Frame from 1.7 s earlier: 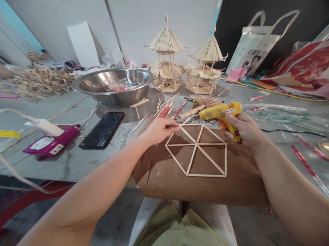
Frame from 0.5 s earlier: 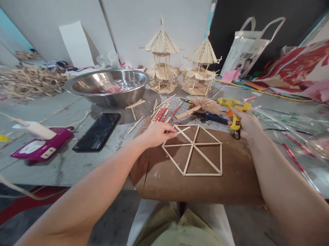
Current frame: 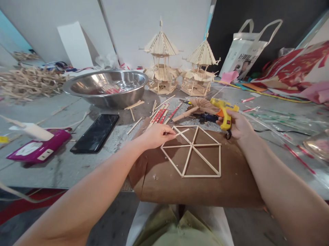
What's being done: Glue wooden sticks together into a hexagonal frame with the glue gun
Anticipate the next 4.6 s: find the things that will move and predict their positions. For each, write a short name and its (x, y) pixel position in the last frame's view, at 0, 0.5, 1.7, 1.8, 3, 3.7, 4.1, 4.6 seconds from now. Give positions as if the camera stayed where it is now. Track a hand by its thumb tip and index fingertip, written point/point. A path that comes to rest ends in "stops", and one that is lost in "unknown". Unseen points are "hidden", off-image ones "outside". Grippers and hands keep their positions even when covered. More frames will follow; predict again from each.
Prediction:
yellow hot glue gun: (225, 111) (227, 109) (239, 118) stops
thin wooden stick: (181, 133) (182, 132) (181, 144) (181, 144) (183, 146) (183, 146) (183, 146) (180, 147)
fan-shaped wooden scrap piece: (200, 106) (203, 104) (219, 108) stops
left hand: (175, 137)/(176, 138) (175, 137)/(176, 138) (174, 145)/(176, 147) (174, 145)/(176, 147) (176, 146)/(176, 149) (177, 148)/(177, 150) (178, 147)/(177, 149) (172, 147)/(172, 147)
right hand: (227, 112)/(224, 112) (230, 110)/(228, 109) (241, 113)/(244, 118) (234, 113)/(236, 118) (200, 145)/(200, 147) stops

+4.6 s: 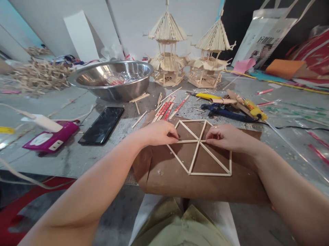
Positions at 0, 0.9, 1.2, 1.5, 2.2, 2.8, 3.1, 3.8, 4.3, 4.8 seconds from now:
hexagonal wooden stick frame: (199, 141) (199, 141) (199, 141) (199, 141) (199, 141) (199, 141) (199, 141) (199, 140) (198, 139) (202, 134)
left hand: (177, 141)/(177, 141) (177, 142)/(178, 144) (178, 142)/(178, 143) (177, 142)/(177, 144) (177, 142)/(178, 144) (178, 135)/(178, 136) (180, 139)/(179, 138) (173, 121)/(166, 128) (172, 122)/(167, 127) (171, 121)/(168, 125)
right hand: (207, 141)/(207, 143) (196, 139)/(195, 140) (193, 140)/(193, 142) (193, 140)/(192, 143) (192, 140)/(192, 143) (206, 133)/(204, 135) (209, 141)/(208, 141) (206, 141)/(206, 143) (205, 139)/(206, 141) (209, 136)/(209, 137)

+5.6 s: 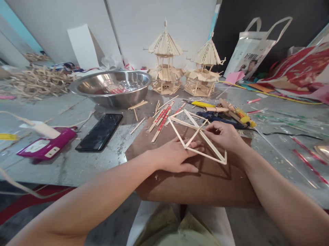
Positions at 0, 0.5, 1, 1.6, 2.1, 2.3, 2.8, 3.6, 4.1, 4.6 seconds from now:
hexagonal wooden stick frame: (198, 130) (194, 132) (192, 131) (189, 134) (194, 130) (199, 125) (196, 129) (190, 129) (189, 136) (189, 139)
thin wooden stick: (184, 123) (179, 127) (176, 126) (173, 127) hidden hidden hidden (174, 122) (173, 131) (173, 131)
left hand: (196, 172)/(204, 152) (187, 147)/(190, 136) (190, 137)/(195, 133) (192, 137)/(188, 139) (190, 134)/(189, 135) (188, 133)/(187, 134) (191, 132)/(191, 133) (187, 132)/(192, 134) (191, 139)/(192, 141) (191, 139)/(192, 143)
right hand: (204, 133)/(205, 134) (200, 135)/(200, 137) (197, 135)/(197, 137) (195, 137)/(195, 138) (195, 134)/(196, 136) (199, 132)/(199, 133) (195, 134)/(196, 135) (197, 133)/(196, 135) (198, 134)/(192, 127) (198, 135)/(194, 135)

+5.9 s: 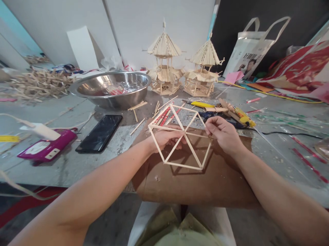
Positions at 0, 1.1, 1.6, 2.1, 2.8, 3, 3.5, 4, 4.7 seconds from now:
hexagonal wooden stick frame: (184, 133) (185, 126) (191, 123) (191, 125) (189, 143) stops
left hand: (186, 134)/(186, 137) (183, 132)/(187, 125) (172, 119)/(178, 123) (169, 119)/(174, 121) (172, 122)/(172, 127) (167, 123)/(167, 125) (149, 122)/(146, 124) (143, 121)/(143, 121) (138, 124)/(139, 119)
right hand: (207, 124)/(207, 127) (211, 119)/(206, 121) (216, 117)/(214, 118) (216, 117)/(212, 120) (205, 133)/(208, 138) (206, 135)/(211, 140) (209, 130)/(211, 135) (205, 127)/(207, 130) (205, 124)/(206, 126)

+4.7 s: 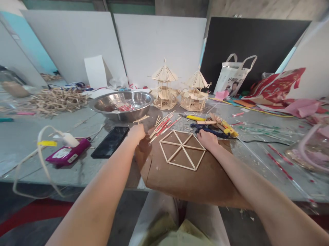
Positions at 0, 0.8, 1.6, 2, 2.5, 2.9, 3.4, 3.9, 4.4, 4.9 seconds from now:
hexagonal wooden stick frame: (182, 146) (182, 144) (184, 155) stops
left hand: (143, 135)/(143, 131) (169, 130)/(171, 131) (183, 138)/(183, 139) stops
right hand: (198, 134)/(200, 136) (196, 141)/(197, 142) (196, 143)/(195, 145) (197, 144)/(195, 145) (196, 143)/(195, 145) (196, 143)/(195, 145) (200, 139)/(198, 141) (204, 136)/(204, 137) (222, 123)/(220, 123) (235, 125)/(239, 127)

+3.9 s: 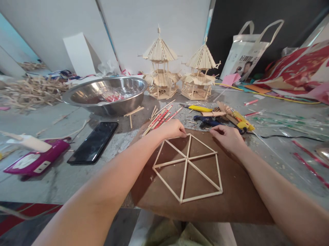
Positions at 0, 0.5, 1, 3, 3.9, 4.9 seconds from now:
yellow hot glue gun: (243, 123) (243, 123) (244, 123) (247, 115) hidden (226, 121)
fan-shaped wooden scrap piece: (222, 111) (222, 111) (222, 111) (219, 111) hidden (219, 119)
left hand: (186, 137)/(185, 136) (185, 135)/(185, 135) (185, 137)/(185, 136) (186, 128)/(185, 129) (189, 128)/(188, 128) (197, 139)/(191, 140)
right hand: (212, 132)/(210, 133) (238, 115)/(234, 116) (252, 118)/(258, 119) (241, 123)/(259, 113) unknown

